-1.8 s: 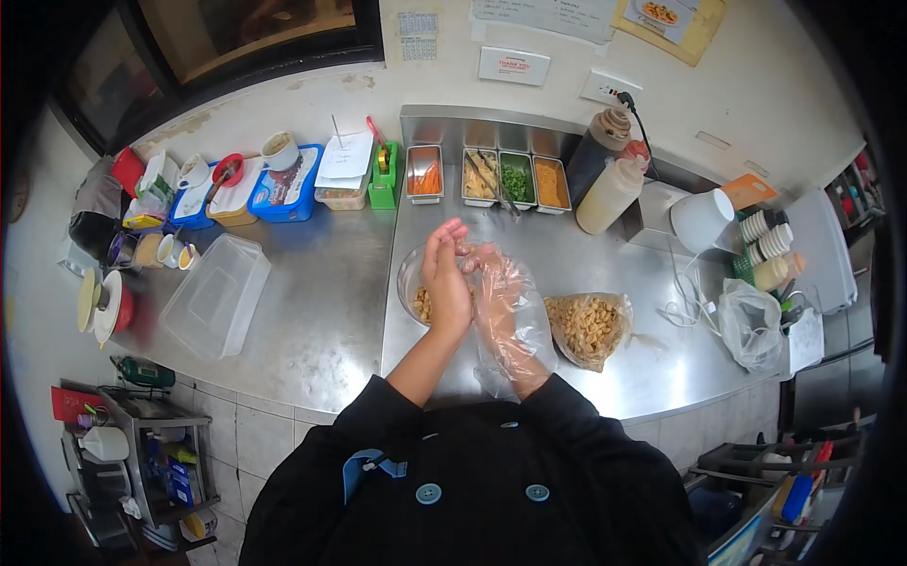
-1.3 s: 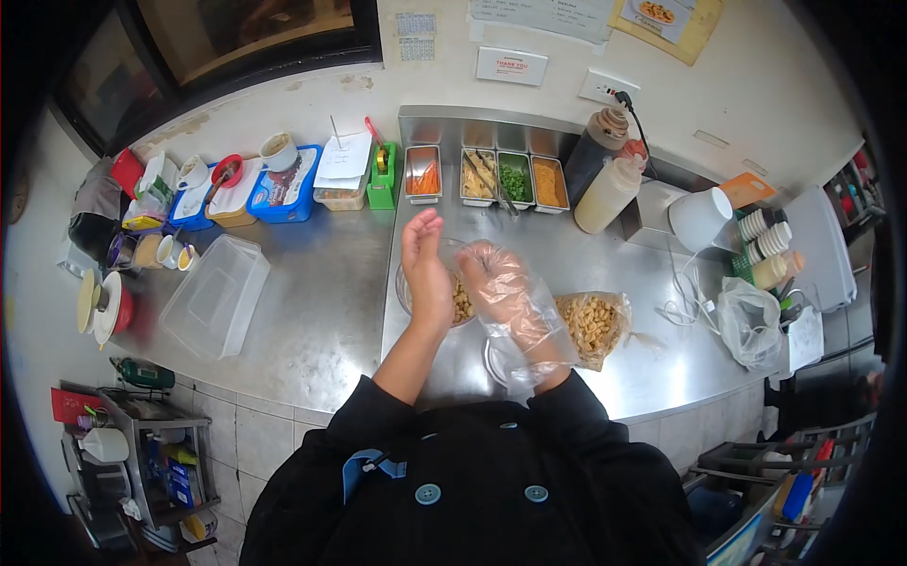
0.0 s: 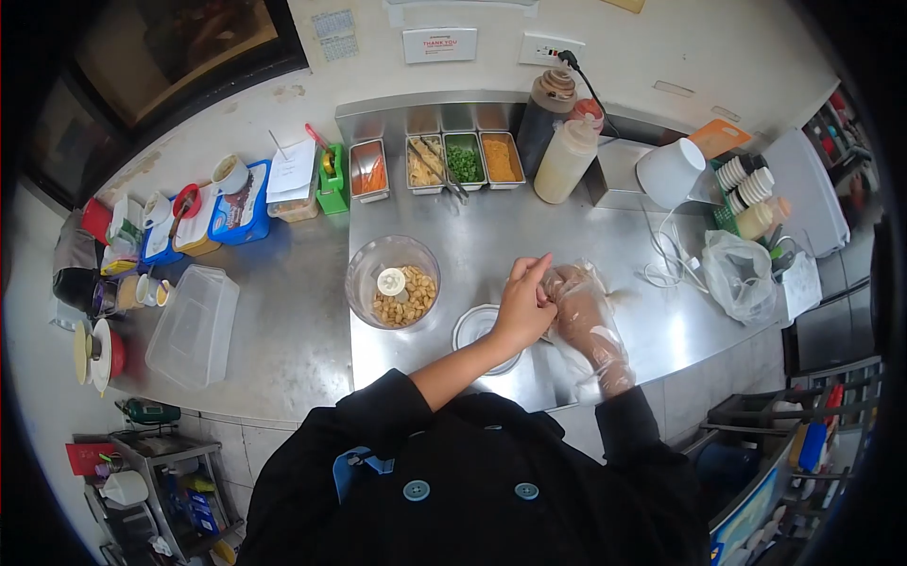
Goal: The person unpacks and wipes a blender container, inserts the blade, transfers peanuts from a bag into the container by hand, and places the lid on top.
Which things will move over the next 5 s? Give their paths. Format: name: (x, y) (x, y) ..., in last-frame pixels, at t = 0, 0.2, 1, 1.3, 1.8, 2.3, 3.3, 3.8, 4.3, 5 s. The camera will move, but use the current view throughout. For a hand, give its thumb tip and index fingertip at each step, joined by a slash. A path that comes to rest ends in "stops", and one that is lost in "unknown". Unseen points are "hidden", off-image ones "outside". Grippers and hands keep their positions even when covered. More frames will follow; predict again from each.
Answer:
handful of peanuts: hidden hidden (576, 290) (577, 287) (505, 252) (406, 264) hidden hidden hidden hidden
left hand: (545, 304)/(550, 253) (547, 305)/(550, 252) (546, 301)/(548, 254) (547, 300)/(548, 256) (469, 229)/(485, 211) (374, 228)/(399, 211) (348, 224)/(358, 202) (434, 242)/(438, 237) (545, 310)/(527, 318) (542, 303)/(532, 318)
right hand: (546, 308)/(546, 285) (543, 306)/(545, 285) (571, 280)/(573, 272) (586, 259)/(584, 269) (501, 237)/(506, 223) (400, 233)/(398, 238) (413, 272)/(406, 254) (583, 280)/(578, 274) (572, 318)/(573, 302) (561, 295)/(557, 282)

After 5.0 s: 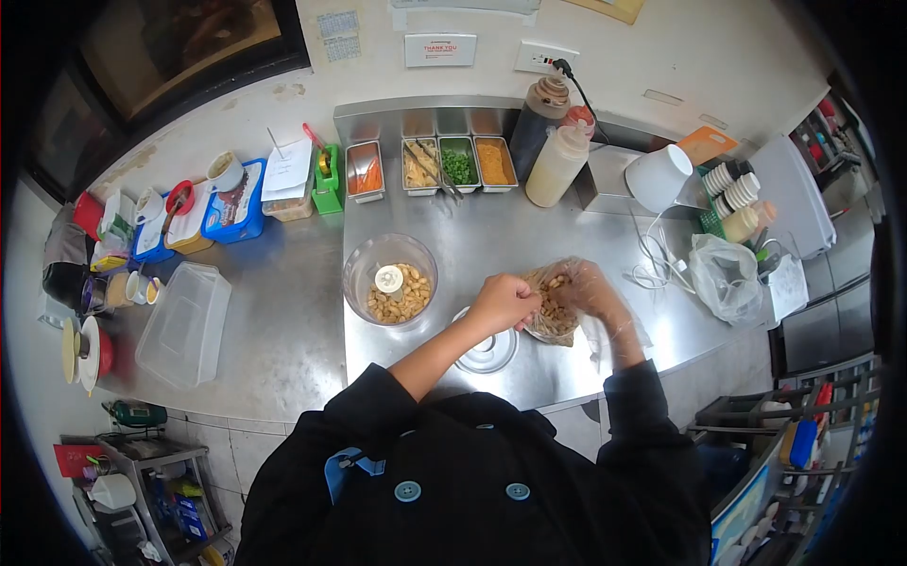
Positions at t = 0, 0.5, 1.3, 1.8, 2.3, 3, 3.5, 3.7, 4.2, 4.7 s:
clear plastic bag of peanuts: (553, 304) (534, 303) stops
handful of peanuts: hidden hidden hidden hidden hidden hidden (511, 257) (397, 287) hidden hidden
left hand: (537, 300)/(527, 315) (481, 309)/(478, 295) (357, 305)/(345, 276) (337, 294)/(328, 274) (344, 287)/(335, 269) (348, 290)/(341, 270) (359, 292)/(352, 273) (358, 295)/(349, 275) (346, 296)/(338, 274) (370, 292)/(358, 260)
right hand: (553, 294)/(550, 281) (508, 277)/(504, 267) (393, 307)/(376, 299) (564, 279)/(557, 275) (572, 294)/(572, 293) (562, 300)/(552, 286) (508, 275)/(503, 259) (405, 295)/(397, 282) (371, 300)/(374, 298) (467, 293)/(449, 284)

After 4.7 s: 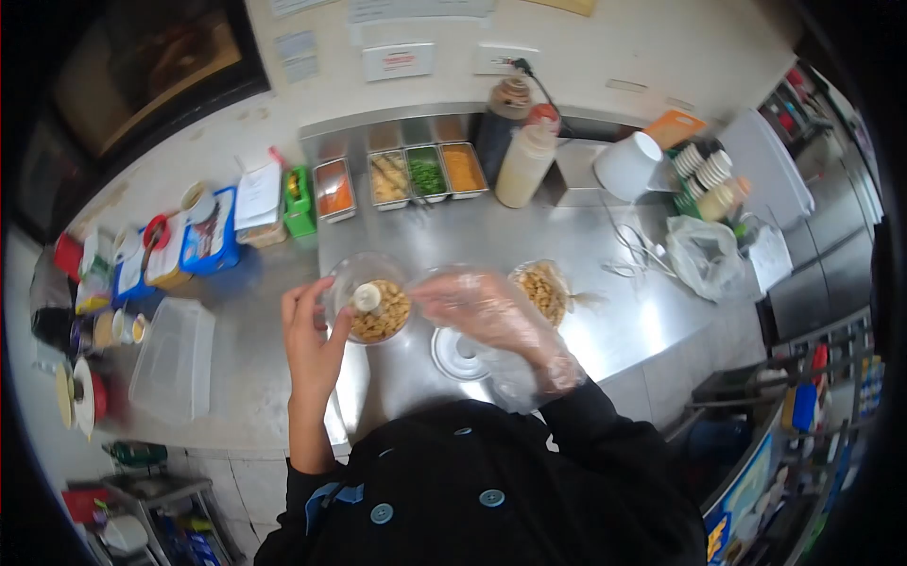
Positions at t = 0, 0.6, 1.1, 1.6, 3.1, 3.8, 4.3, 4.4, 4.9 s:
round white blender lid: (463, 350) (463, 350) (463, 350) (467, 345) (369, 296) (371, 296) (370, 297) (369, 297) (377, 297)
left hand: (349, 313)/(333, 282) (633, 387)/(629, 331) (526, 391)/(526, 356) (474, 388)/(495, 322) (361, 303)/(333, 302) (353, 293)/(344, 290) (348, 292)/(340, 289) (349, 294)/(342, 291) (355, 286)/(349, 287)
right hand: (443, 305)/(425, 298) (670, 323)/(655, 289) (681, 325)/(687, 318) (629, 328)/(642, 310) (596, 306)/(602, 291) (597, 311)/(602, 296) (595, 309)/(600, 293) (595, 312)/(600, 296) (591, 314)/(595, 299)

